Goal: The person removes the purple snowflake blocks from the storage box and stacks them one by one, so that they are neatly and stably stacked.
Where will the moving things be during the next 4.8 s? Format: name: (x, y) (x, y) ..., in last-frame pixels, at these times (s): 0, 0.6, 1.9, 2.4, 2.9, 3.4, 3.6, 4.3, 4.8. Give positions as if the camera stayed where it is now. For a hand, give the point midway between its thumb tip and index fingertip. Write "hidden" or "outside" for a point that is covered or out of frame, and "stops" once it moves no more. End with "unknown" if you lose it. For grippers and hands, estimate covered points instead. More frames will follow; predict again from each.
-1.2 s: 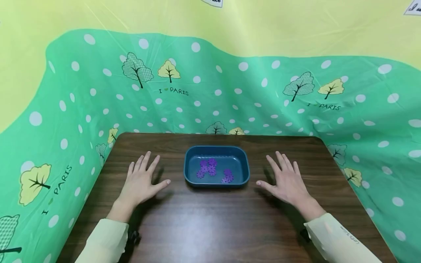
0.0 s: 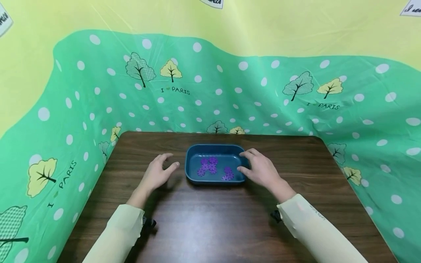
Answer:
purple snowflake block: (212, 165) (212, 165) hidden (209, 164) (212, 165) (215, 164) (216, 164) (228, 162) (242, 161)
left hand: (181, 159) (186, 160) (193, 161) stops
right hand: (245, 162) (232, 164) (214, 167) (213, 168) (217, 167) (220, 167) (220, 165) (232, 164) (247, 162)

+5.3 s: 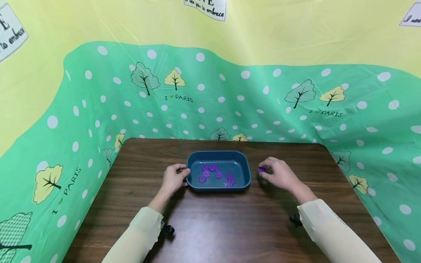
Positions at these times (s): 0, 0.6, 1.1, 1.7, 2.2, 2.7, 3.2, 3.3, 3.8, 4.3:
purple snowflake block: (261, 170) (270, 176) (272, 177) (272, 177) (272, 177) hidden hidden hidden hidden (273, 177)
right hand: (267, 171) (277, 176) (279, 178) (279, 178) (278, 177) (276, 171) (262, 165) (258, 163) (242, 164) (230, 171)

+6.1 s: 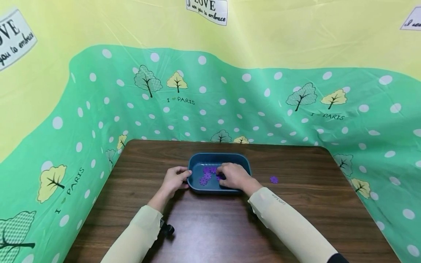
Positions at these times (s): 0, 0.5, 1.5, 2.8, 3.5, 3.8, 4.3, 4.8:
purple snowflake block: (219, 178) (222, 174) (239, 167) (273, 176) stops
right hand: (224, 178) (225, 176) (244, 169) (281, 178) (281, 181) (281, 181) (281, 180) (279, 172)

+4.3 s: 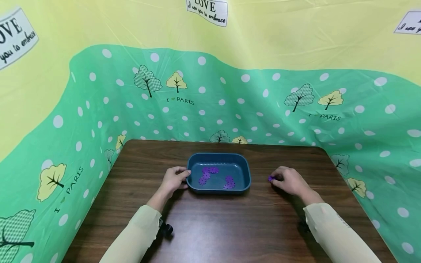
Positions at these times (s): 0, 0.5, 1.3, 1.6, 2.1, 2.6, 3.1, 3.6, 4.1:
right hand: (279, 180) (277, 172) (251, 165) (242, 166) (225, 167) (215, 170) stops

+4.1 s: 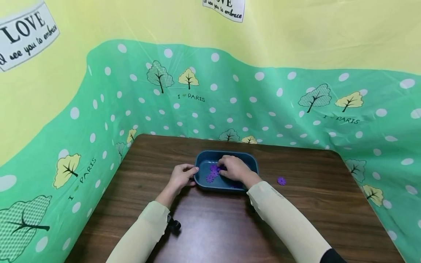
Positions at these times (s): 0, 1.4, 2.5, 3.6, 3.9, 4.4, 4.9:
purple snowflake block: (219, 169) (247, 161) (277, 174) (282, 180) stops
right hand: (224, 170) (252, 163) (284, 174) (288, 181) (288, 181) (288, 181) (285, 175)

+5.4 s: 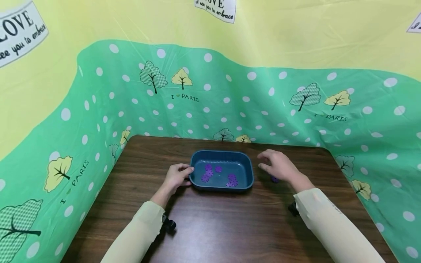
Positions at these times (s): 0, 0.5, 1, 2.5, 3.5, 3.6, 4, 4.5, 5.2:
purple snowflake block: (218, 169) (218, 169) (218, 169) (219, 170) (219, 171) (219, 171) (221, 168) (225, 167) (227, 167)
right hand: (266, 162) (249, 161) (234, 163) (223, 171) (222, 172) (222, 171) (224, 169) (228, 170) (230, 170)

